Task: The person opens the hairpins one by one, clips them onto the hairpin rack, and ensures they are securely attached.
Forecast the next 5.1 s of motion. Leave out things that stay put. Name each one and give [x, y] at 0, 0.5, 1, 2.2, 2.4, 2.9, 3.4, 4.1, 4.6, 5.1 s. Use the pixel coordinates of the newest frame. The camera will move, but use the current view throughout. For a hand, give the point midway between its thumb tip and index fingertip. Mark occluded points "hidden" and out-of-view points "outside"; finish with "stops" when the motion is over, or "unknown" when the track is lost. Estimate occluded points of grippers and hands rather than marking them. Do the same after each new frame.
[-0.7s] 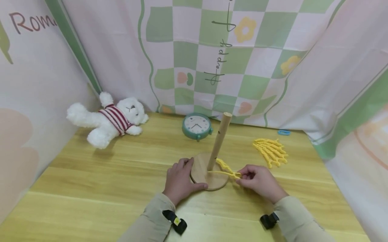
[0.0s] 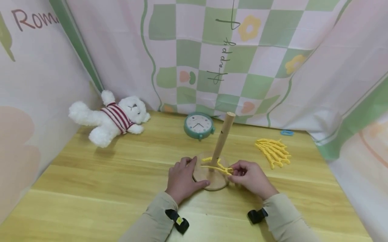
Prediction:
yellow hair clip: [267, 154] [267, 154] [267, 154] [255, 156] [256, 155] [255, 157] [248, 159] [250, 154] [236, 160] [230, 162]
right hand: [236, 174] [235, 171] [240, 169] [265, 164] [264, 166] [269, 167] [266, 166] [268, 164] [254, 170] [249, 171]

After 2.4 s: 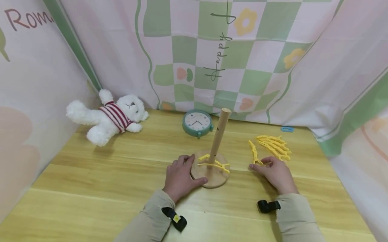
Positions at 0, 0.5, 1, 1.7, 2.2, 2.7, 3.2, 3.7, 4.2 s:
yellow hair clip: [255, 153] [254, 154] [248, 156] [249, 152] [234, 158] [228, 159] [227, 160] [224, 162] [224, 163]
right hand: [264, 163] [268, 164] [265, 164] [267, 162] [253, 167] [247, 168] [245, 168] [241, 171] [240, 171]

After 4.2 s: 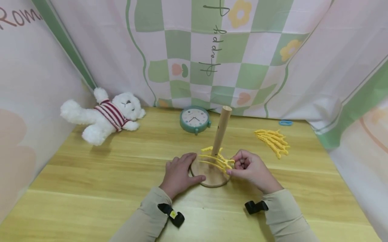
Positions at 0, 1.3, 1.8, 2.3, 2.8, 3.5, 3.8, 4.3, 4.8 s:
yellow hair clip: [270, 144] [270, 144] [270, 144] [271, 144] [267, 146] [264, 147] [264, 146] [260, 144] [258, 139]
right hand: [238, 167] [264, 152] [277, 150] [280, 150] [281, 153] [281, 156] [279, 155] [277, 152] [275, 151]

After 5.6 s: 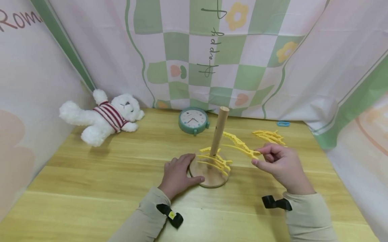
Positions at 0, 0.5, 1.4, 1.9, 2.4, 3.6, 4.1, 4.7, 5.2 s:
yellow hair clip: [241, 146] [228, 151] [225, 150] [222, 149] [222, 150] [222, 150] [222, 153] stops
right hand: [262, 157] [246, 161] [242, 161] [236, 160] [237, 159] [235, 155] [235, 158] [234, 162] [232, 164]

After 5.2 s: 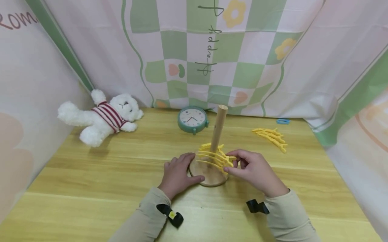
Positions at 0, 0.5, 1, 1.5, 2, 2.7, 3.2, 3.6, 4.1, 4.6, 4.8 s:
right hand: [232, 163] [231, 160] [229, 161] [229, 163] [234, 160] [266, 146] [287, 146] [293, 144] [289, 147] [287, 150] [287, 150]

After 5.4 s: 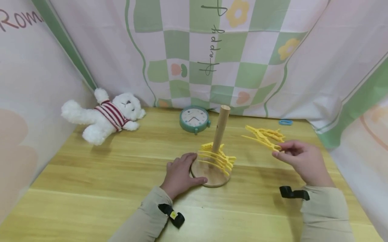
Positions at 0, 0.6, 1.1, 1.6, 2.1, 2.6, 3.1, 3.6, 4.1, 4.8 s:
yellow hair clip: [264, 140] [254, 143] [245, 148] [231, 148] [225, 148] stops
right hand: [283, 152] [277, 154] [265, 158] [251, 160] [244, 159] [242, 158] [244, 155] [256, 147] [271, 142] [284, 144]

